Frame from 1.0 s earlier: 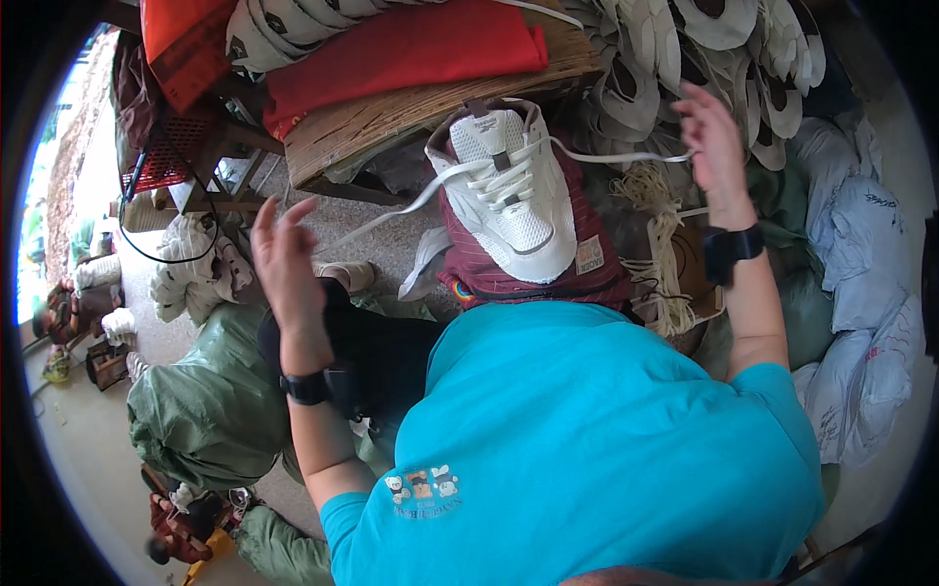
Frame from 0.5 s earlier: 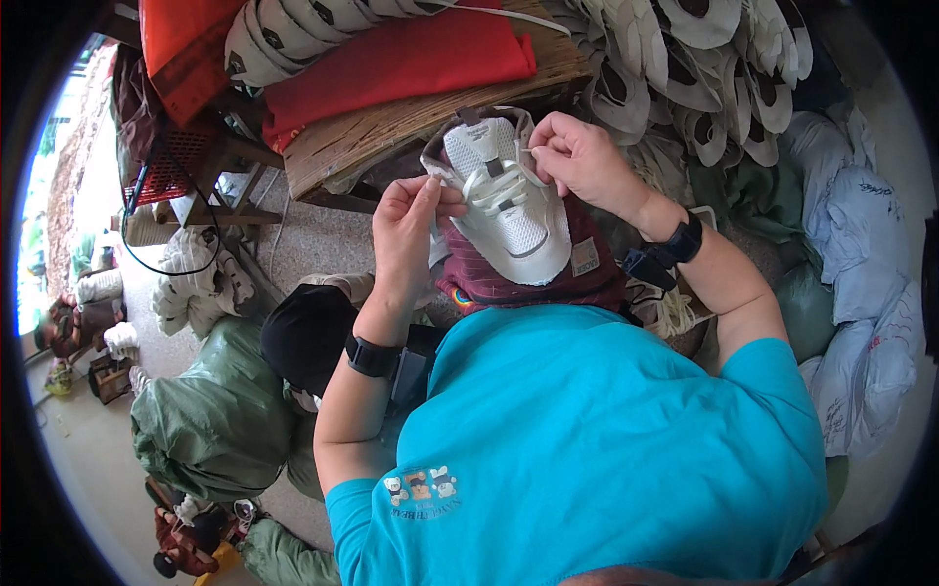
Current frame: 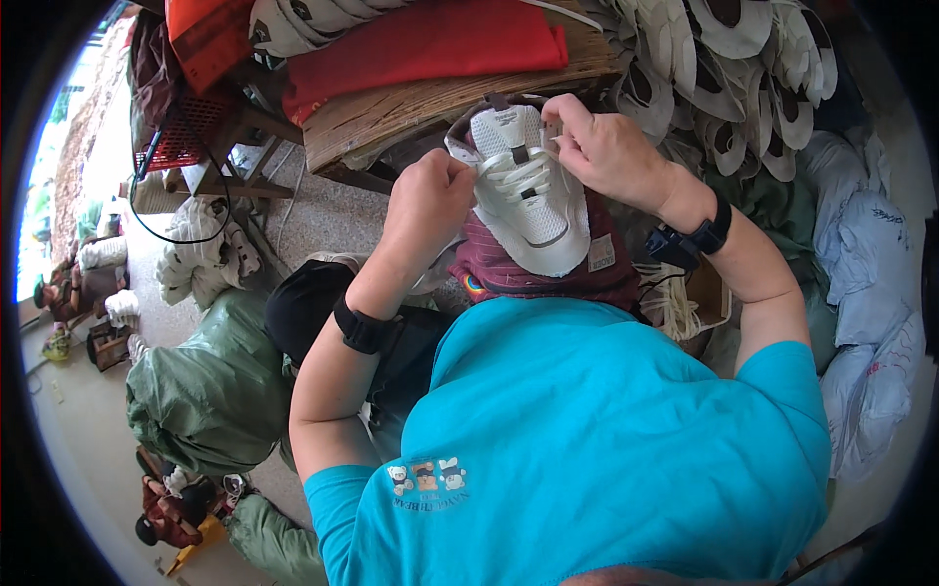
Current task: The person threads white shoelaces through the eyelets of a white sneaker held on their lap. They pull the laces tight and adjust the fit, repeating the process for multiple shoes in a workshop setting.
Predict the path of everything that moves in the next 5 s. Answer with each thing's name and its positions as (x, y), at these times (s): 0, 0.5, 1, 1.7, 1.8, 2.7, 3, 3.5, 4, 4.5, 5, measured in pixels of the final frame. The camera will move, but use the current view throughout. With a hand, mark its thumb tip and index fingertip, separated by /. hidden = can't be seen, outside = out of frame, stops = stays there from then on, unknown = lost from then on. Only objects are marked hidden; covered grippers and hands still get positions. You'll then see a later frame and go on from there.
white shoelace: (516, 173) (518, 172) (518, 167) (517, 168) (518, 169) (506, 178) (502, 185) (514, 159) stops
left hand: (468, 170)/(458, 179) (468, 168)/(471, 136) (482, 158)/(469, 166) (473, 128)/(473, 144) (472, 122)/(473, 140) (464, 71)/(477, 76) (469, 56)/(481, 59) (400, 100)/(422, 118) (378, 144)/(407, 141) (437, 157)/(451, 166) (457, 167)/(458, 174)
right hand: (562, 139)/(551, 114) (566, 136)/(548, 122) (536, 136)/(555, 133) (544, 133)/(547, 133) (545, 133)/(548, 133) (531, 97)/(527, 104) (478, 137)/(471, 148) (543, 50)/(514, 43) (572, 104)/(566, 102) (572, 131)/(577, 127) (564, 129)/(567, 118)

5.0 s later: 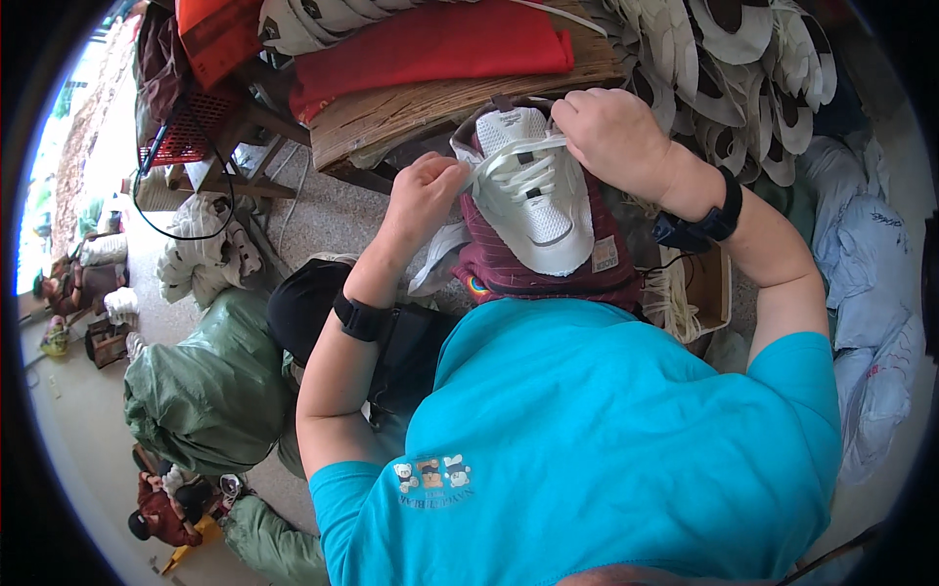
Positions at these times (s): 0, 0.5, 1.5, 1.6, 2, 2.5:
left hand: (464, 167)/(464, 174) (459, 162)/(456, 141) (417, 231)/(412, 226) (428, 275)/(416, 257) (432, 277)/(424, 275) (372, 270)/(362, 280)
right hand: (569, 131)/(572, 120) (568, 118)/(576, 122) (543, 126)/(561, 126) (548, 122)/(565, 120) (514, 61)/(516, 73) (415, 231)/(426, 238)

